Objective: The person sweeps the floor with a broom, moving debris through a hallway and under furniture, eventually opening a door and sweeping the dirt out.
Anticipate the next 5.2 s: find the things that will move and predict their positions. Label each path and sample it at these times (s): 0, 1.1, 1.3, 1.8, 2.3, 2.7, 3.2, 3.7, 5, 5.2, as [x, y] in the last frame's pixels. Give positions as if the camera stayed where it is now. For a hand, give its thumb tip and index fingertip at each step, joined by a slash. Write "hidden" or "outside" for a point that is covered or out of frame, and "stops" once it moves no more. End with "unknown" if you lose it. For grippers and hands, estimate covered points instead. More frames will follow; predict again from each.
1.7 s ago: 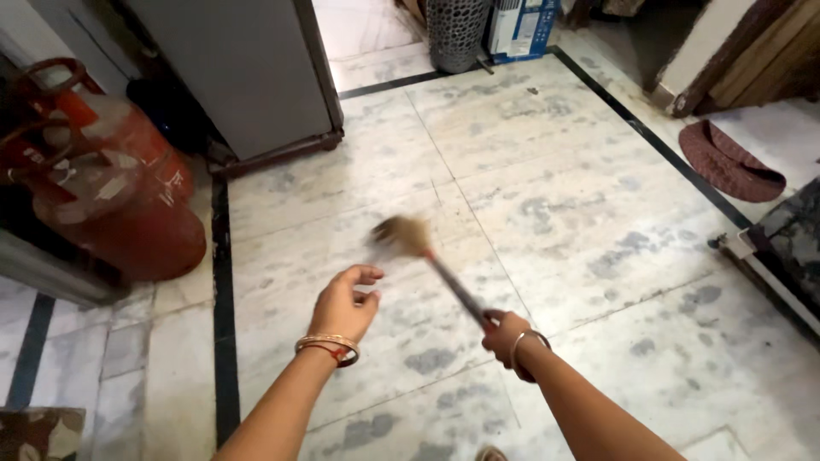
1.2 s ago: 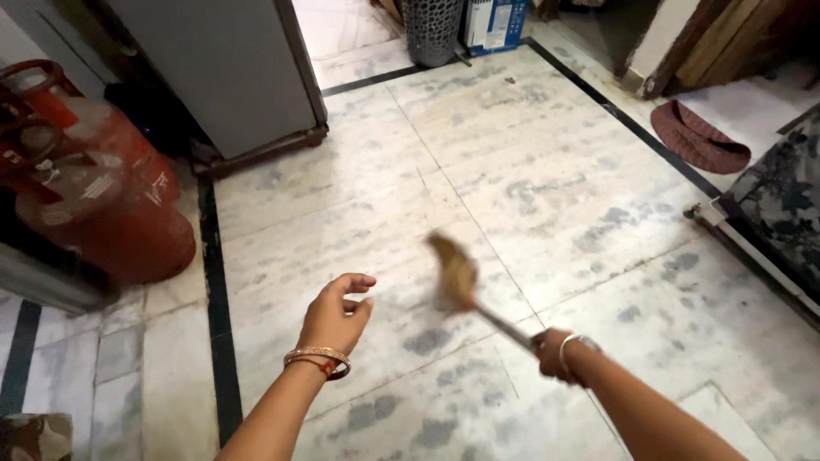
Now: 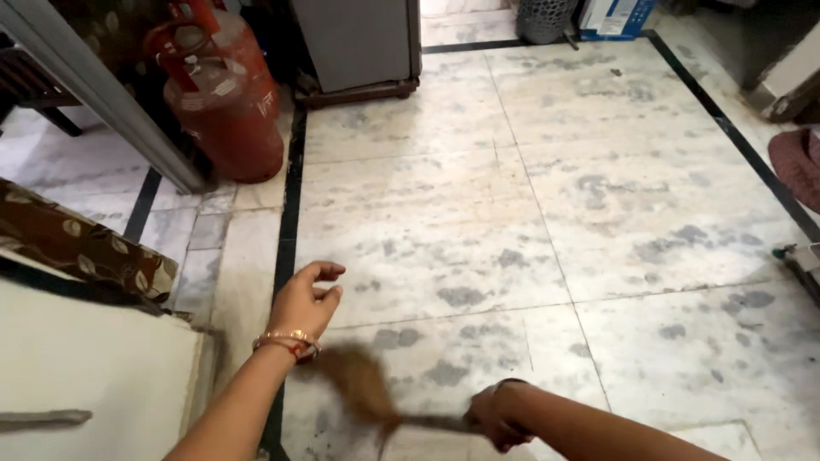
grass broom with red grip: [407, 420] [332, 426] [325, 439] [398, 330] outside [349, 258] [338, 197] [403, 307] outside outside
left hand: [340, 289]/[341, 271] [246, 292]/[237, 275] [251, 295]/[245, 276] [308, 276]/[305, 257] [317, 250]/[311, 233] [343, 140]/[337, 123] [349, 118]/[351, 106] [376, 207]/[385, 198] [394, 459]/outside [409, 421]/[430, 439]
right hand: [504, 437]/[487, 427] [411, 413]/[404, 408] [395, 373]/[372, 373] [480, 338]/[472, 333] [423, 429]/[388, 428] [365, 254]/[372, 263] [344, 216]/[344, 223] [399, 351]/[393, 350] outside outside

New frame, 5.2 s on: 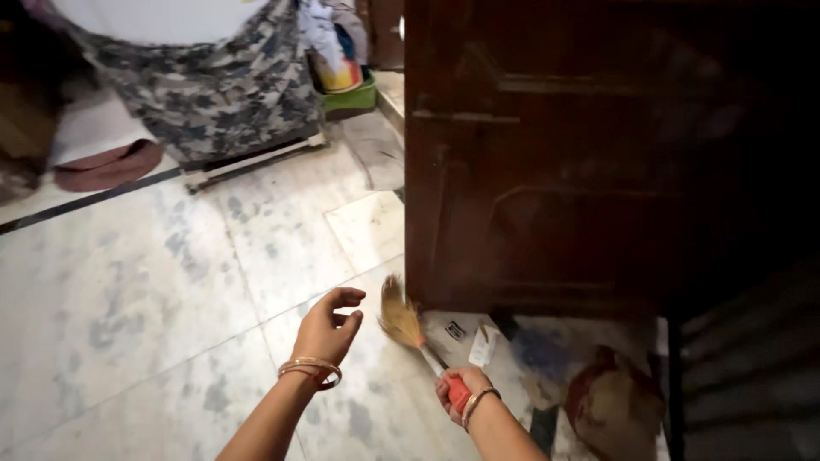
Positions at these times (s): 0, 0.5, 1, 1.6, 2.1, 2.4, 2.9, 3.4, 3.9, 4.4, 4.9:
grass broom with red grip: [428, 353] [493, 369] [529, 352] [578, 417] [493, 367] [497, 442] [506, 445] outside [467, 396] [576, 322] [612, 317]
crumpled tan and maroon bag: [615, 407] [615, 407] [615, 407] [615, 407] [615, 407] [615, 407] [642, 394] [620, 398] [647, 373] stops
pale blue scrap: [541, 352] [541, 352] [655, 340] [624, 325] stops
left hand: [362, 311]/[364, 294] [381, 285]/[387, 268] [460, 289]/[465, 273] [504, 305]/[508, 289] [507, 305]/[516, 291] [485, 314]/[496, 301] [541, 373]/[547, 359] [563, 408]/[575, 391] [539, 317]/[550, 302] [577, 243]/[588, 232] [631, 218]/[640, 204]
right hand: [447, 369]/[447, 374] [546, 379]/[529, 383] [499, 369]/[494, 376] [587, 455]/[583, 459] [492, 422]/[486, 429] outside outside outside [502, 456]/outside [545, 355]/[548, 358] [584, 324]/[589, 329]

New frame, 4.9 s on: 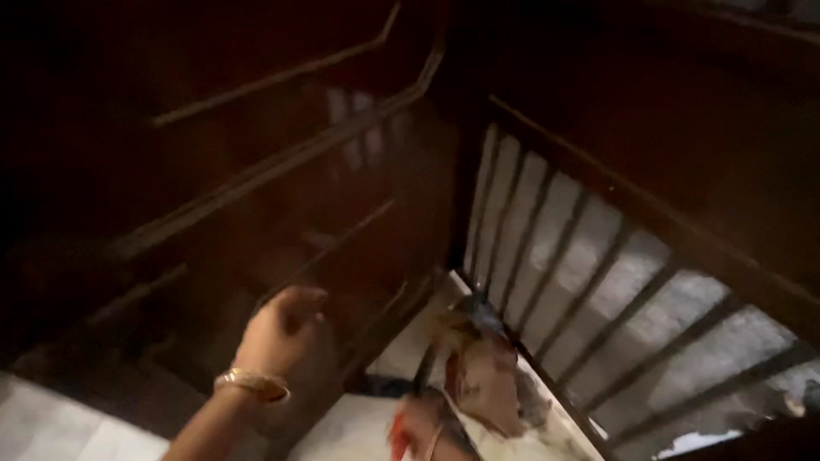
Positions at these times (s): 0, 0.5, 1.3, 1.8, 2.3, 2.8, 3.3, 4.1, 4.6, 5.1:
grass broom with red grip: [428, 364] [480, 373] [586, 270] [703, 132] [740, 129] [782, 133] [617, 194] [467, 409] [469, 408] [418, 382]
brown barred screen door: [666, 128] [666, 128] [666, 128] [675, 29] outside outside [789, 17] [614, 102] stops
pale blue scrap: [482, 314] [486, 323] hidden hidden hidden hidden hidden [496, 407] stops
small white packet: hidden hidden hidden hidden hidden hidden hidden [511, 364] [493, 344] [552, 364]
pink plastic wrapper: hidden hidden hidden hidden hidden hidden hidden hidden [476, 328] [512, 333]
left hand: [320, 317]/[323, 293] [350, 297]/[357, 276] [571, 280]/[602, 242] [755, 140]/[766, 79] outside outside [664, 193]/[676, 157] [422, 342]/[454, 322] [347, 344]/[378, 320] [350, 352]/[376, 334]
right hand: [412, 391]/[418, 393] [490, 385]/[487, 390] [724, 190]/[626, 224] outside outside outside outside/[801, 146] [462, 444]/[460, 453] [462, 447]/[462, 458] outside

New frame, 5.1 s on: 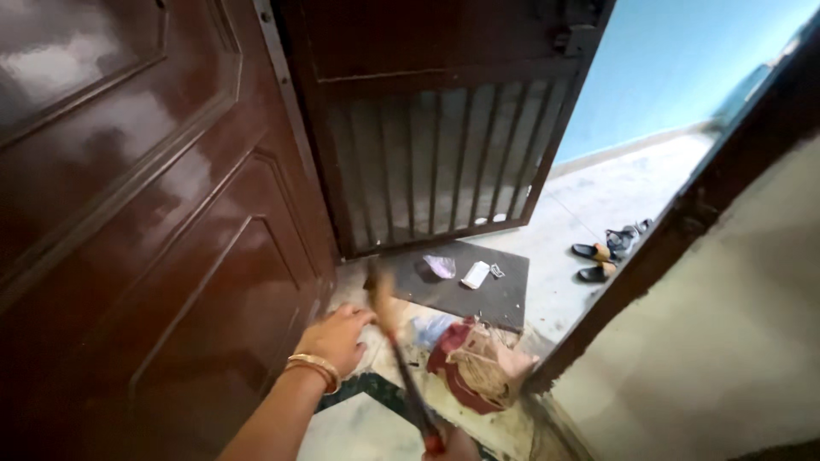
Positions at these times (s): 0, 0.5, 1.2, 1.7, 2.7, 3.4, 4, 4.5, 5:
grass broom with red grip: [396, 352] [502, 407] [431, 385] [540, 351] [489, 337] [446, 359] [395, 401] [383, 377] [382, 384]
crumpled tan and maroon bag: [480, 365] [515, 353] [536, 292] stops
pale blue scrap: [432, 329] [463, 333] hidden hidden hidden hidden hidden hidden hidden
left hand: [362, 345]/[373, 321] [381, 369]/[393, 344] [442, 361]/[448, 336] [430, 372]/[437, 345] [477, 364]/[478, 335] [407, 392]/[412, 359] [291, 436]/[297, 400] [291, 414]/[301, 384] [247, 431]/[258, 395]
right hand: [425, 431]/[429, 427] [521, 452]/outside [478, 427]/[479, 430] [515, 379]/[517, 384] [523, 387]/[520, 376] [466, 415]/[467, 414] [442, 429]/[443, 436] [387, 458]/[392, 449] [392, 423]/[394, 429]

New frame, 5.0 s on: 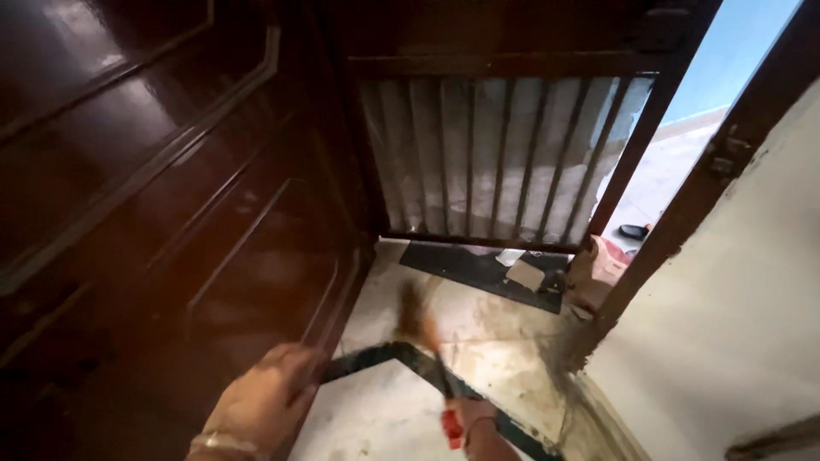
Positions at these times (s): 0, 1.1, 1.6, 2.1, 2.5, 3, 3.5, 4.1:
grass broom with red grip: [436, 359] [489, 324] [550, 297] [608, 375] [559, 455] outside outside outside
left hand: [310, 387]/[319, 354] [452, 328]/[456, 301] [466, 343]/[473, 312] [478, 355]/[486, 322] [525, 387]/[531, 351] outside outside outside
right hand: [446, 397]/[449, 404] [520, 376]/[517, 380] [514, 300]/[520, 302] [602, 343]/[602, 346] outside outside outside outside

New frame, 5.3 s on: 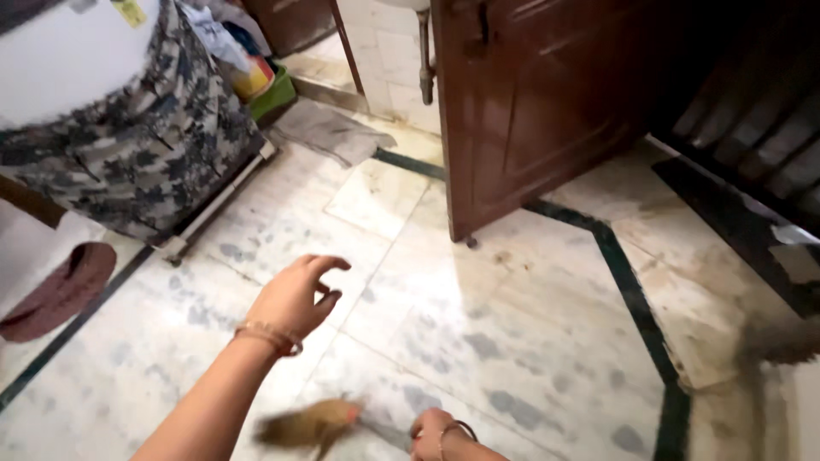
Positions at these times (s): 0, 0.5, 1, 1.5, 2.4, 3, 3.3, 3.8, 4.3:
grass broom with red grip: [365, 421] [520, 309] [724, 305] [782, 280] [801, 242] outside outside [717, 399] [790, 241]
left hand: [340, 294]/[348, 269] [375, 258]/[384, 236] [509, 218]/[516, 198] [684, 197]/[704, 182] [767, 130]/[801, 118] outside outside [794, 217]/outside [759, 201]/[785, 196]
right hand: [420, 455]/[414, 440] [549, 349]/[547, 353] [692, 308]/[688, 314] [791, 332]/[784, 338] [785, 257]/[783, 262] outside outside [693, 348]/[694, 353] [717, 263]/[727, 273]

